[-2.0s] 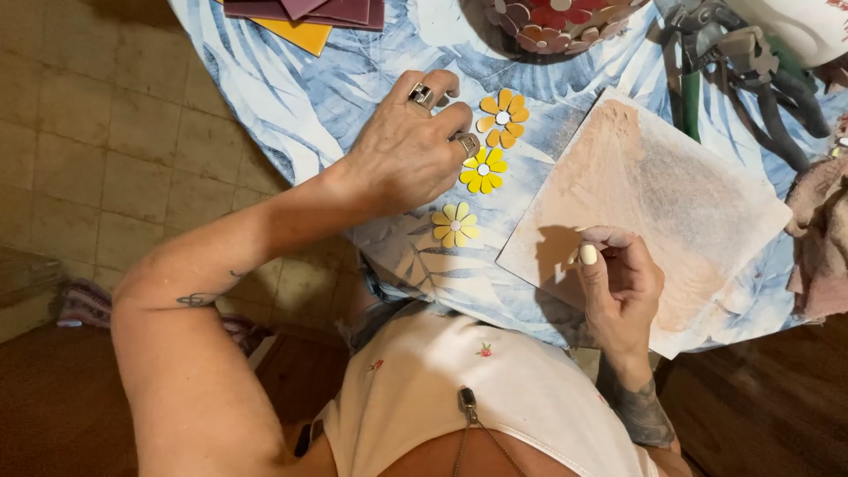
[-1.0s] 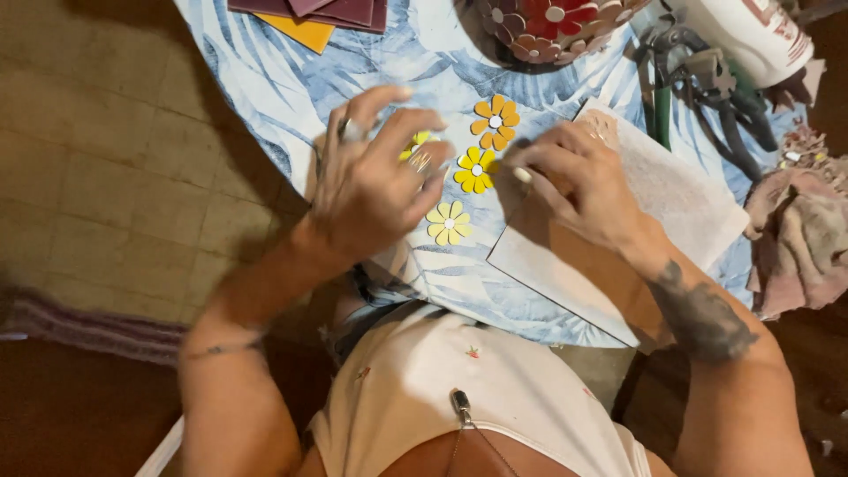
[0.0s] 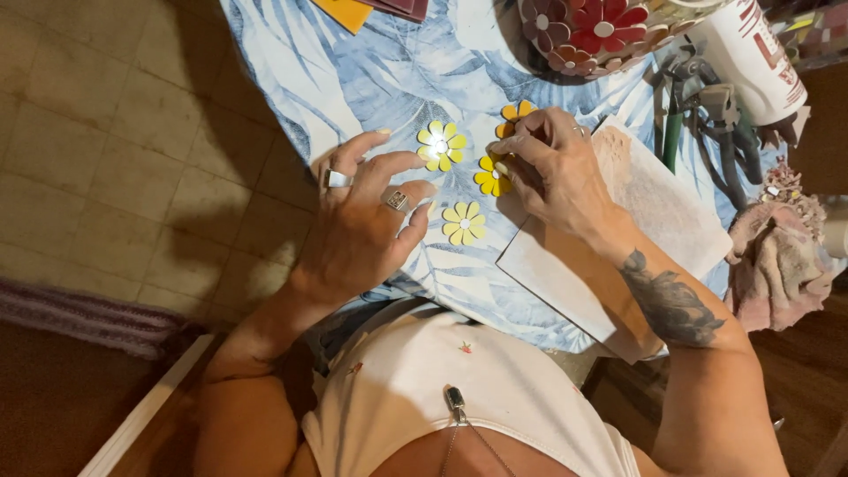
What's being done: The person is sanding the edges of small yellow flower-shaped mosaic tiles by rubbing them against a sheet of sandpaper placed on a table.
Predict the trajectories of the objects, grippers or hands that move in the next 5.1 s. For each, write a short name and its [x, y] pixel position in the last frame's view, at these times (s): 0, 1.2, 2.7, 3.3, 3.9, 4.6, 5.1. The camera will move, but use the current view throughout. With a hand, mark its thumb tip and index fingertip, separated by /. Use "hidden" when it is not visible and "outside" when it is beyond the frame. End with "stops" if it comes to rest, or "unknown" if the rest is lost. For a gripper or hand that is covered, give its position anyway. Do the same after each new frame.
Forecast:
small yellow petal-shaped mosaic tile: hidden hidden [510, 168] [653, 279] hidden hidden hidden
left hand: [422, 196]/[425, 190] [420, 202]/[420, 196] [463, 215]/[464, 205] [667, 295]/[688, 281] [632, 340]/[650, 314] [583, 352]/[618, 310] [585, 356]/[610, 305]
right hand: [507, 164]/[495, 144] [505, 159]/[494, 144] [521, 163]/[530, 161] [657, 281]/[672, 257] [674, 315]/[672, 312] [637, 206]/[638, 212] [618, 180]/[619, 188]

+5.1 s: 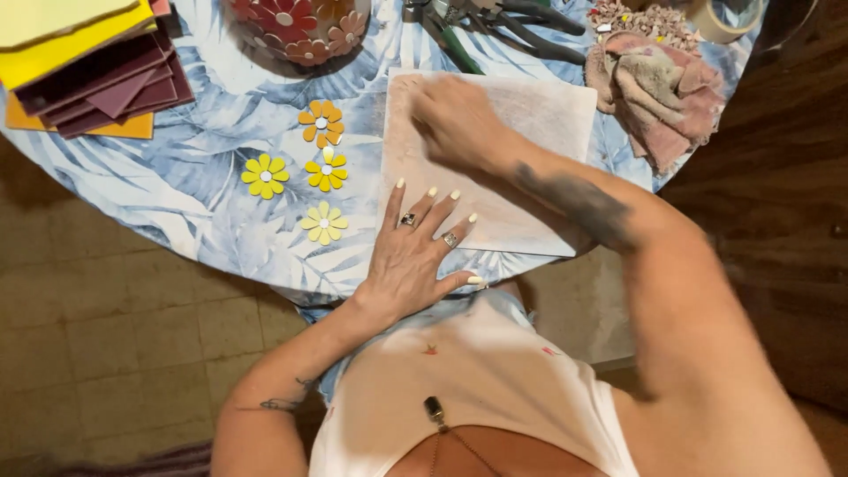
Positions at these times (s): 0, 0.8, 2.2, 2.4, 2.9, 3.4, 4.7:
small yellow petal-shaped mosaic tile: hidden hidden [507, 197] [501, 204] [500, 210] [511, 226] hidden
left hand: [477, 278]/[471, 222] [471, 282]/[471, 223] [501, 221]/[503, 194] [498, 220]/[496, 198] [492, 221]/[497, 201] [500, 241]/[498, 227] [485, 281]/[479, 222]
right hand: [417, 118]/[427, 124] [448, 132]/[453, 144] [510, 207]/[506, 230] [510, 205]/[507, 242] [505, 211]/[509, 237] [522, 232]/[531, 237] [419, 119]/[429, 122]

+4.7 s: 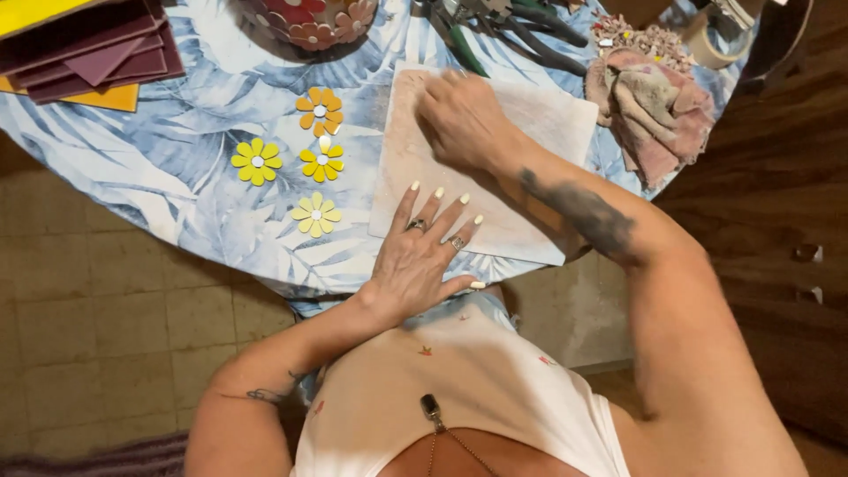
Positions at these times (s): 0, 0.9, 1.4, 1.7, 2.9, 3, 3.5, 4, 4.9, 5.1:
small yellow petal-shaped mosaic tile: hidden hidden [512, 210] [511, 202] hidden hidden hidden hidden [487, 220] hidden
left hand: [479, 282]/[477, 222] [493, 296]/[483, 225] [498, 233]/[504, 201] [498, 227]/[502, 202] [468, 282]/[463, 229] [469, 280]/[465, 227] [470, 285]/[463, 227] [472, 286]/[463, 229] [482, 224]/[479, 217] [466, 258]/[461, 219]
right hand: [423, 113]/[432, 118] [582, 227]/[586, 226] [517, 210]/[516, 236] [512, 205]/[508, 233] [451, 121]/[441, 130] [444, 108]/[441, 118] [434, 168]/[447, 169] [573, 199]/[578, 201] [489, 212]/[503, 230] [521, 219]/[533, 217]

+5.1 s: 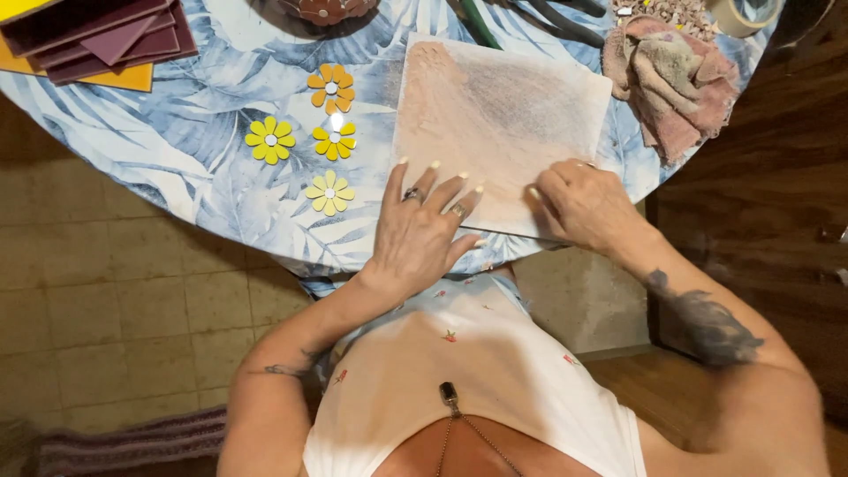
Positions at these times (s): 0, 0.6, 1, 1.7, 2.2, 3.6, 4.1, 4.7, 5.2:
left hand: [480, 236]/[475, 197] [474, 253]/[463, 202] [476, 258]/[463, 203] [482, 215]/[471, 172] [494, 197]/[488, 184] [479, 249]/[473, 197] [483, 251]/[474, 201] [500, 194]/[501, 173] [487, 213]/[478, 180]
right hand: [536, 196]/[549, 194] [456, 133]/[468, 145] [441, 143]/[447, 147] [511, 177]/[511, 192] [497, 179]/[496, 198] [441, 118]/[451, 122] [613, 151]/[609, 162] [510, 177]/[519, 197] [550, 189]/[560, 190]

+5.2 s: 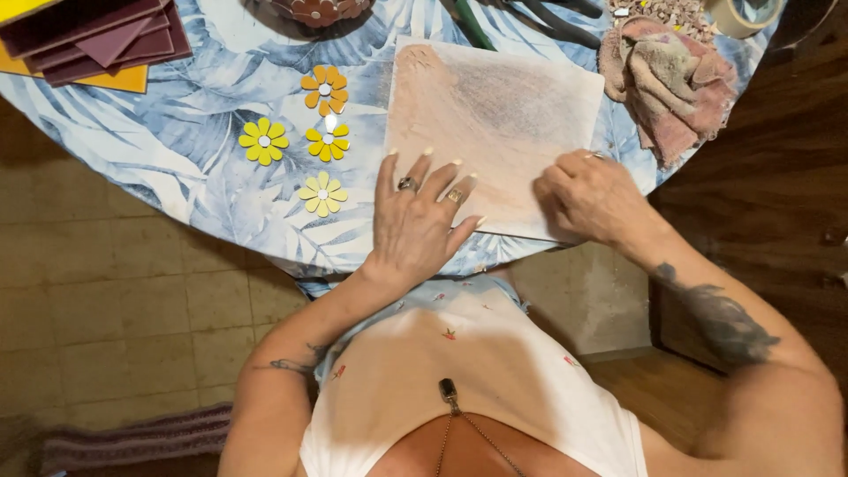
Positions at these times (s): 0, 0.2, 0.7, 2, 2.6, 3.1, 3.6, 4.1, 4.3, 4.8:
left hand: [480, 215]/[471, 182] [472, 232]/[463, 191] [470, 241]/[462, 193] [474, 234]/[467, 194] [474, 238]/[467, 196] [481, 200]/[492, 179] [488, 200]/[493, 177] [478, 235]/[475, 193] [475, 242]/[473, 193] [478, 248]/[474, 194]
right hand: [545, 191]/[556, 192] [504, 184]/[505, 181] [542, 196]/[544, 195] [526, 194]/[527, 193] [545, 169]/[542, 161] [498, 176]/[507, 193] [498, 182]/[509, 196] [526, 191]/[532, 193] [451, 86]/[451, 100] [513, 193]/[519, 187]

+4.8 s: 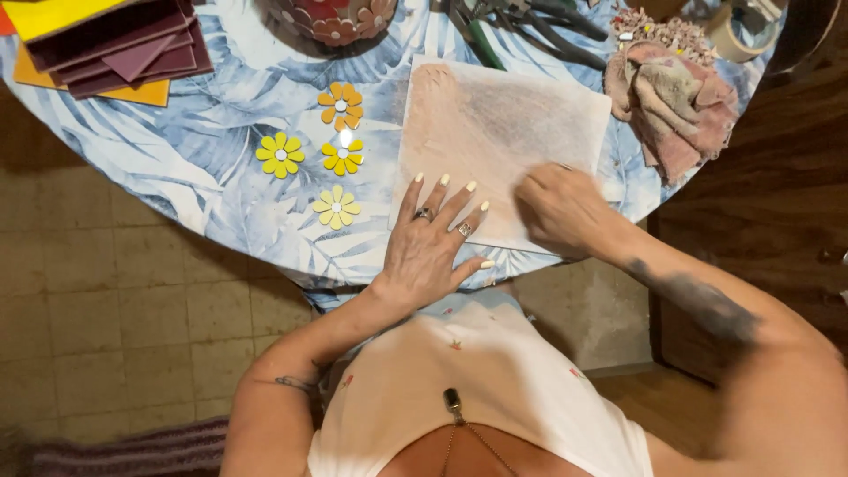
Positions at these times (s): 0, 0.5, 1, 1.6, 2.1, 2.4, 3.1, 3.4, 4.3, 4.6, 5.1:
left hand: [489, 261]/[486, 208] [494, 267]/[483, 208] [493, 217]/[506, 182] [502, 214]/[515, 172] [487, 219]/[499, 186] [480, 235]/[483, 210] [484, 243]/[486, 207] [481, 244]/[483, 205] [490, 204]/[495, 175] [497, 208]/[504, 180] [494, 214]/[503, 187]
right hand: [522, 207]/[528, 202] [563, 205]/[568, 207] [521, 192]/[525, 208] [504, 180]/[506, 209] [499, 186]/[499, 214] [484, 140]/[493, 152] [502, 184]/[512, 184] [522, 190]/[525, 188] [511, 186]/[505, 210] [507, 191]/[506, 208] [510, 194]/[514, 217]

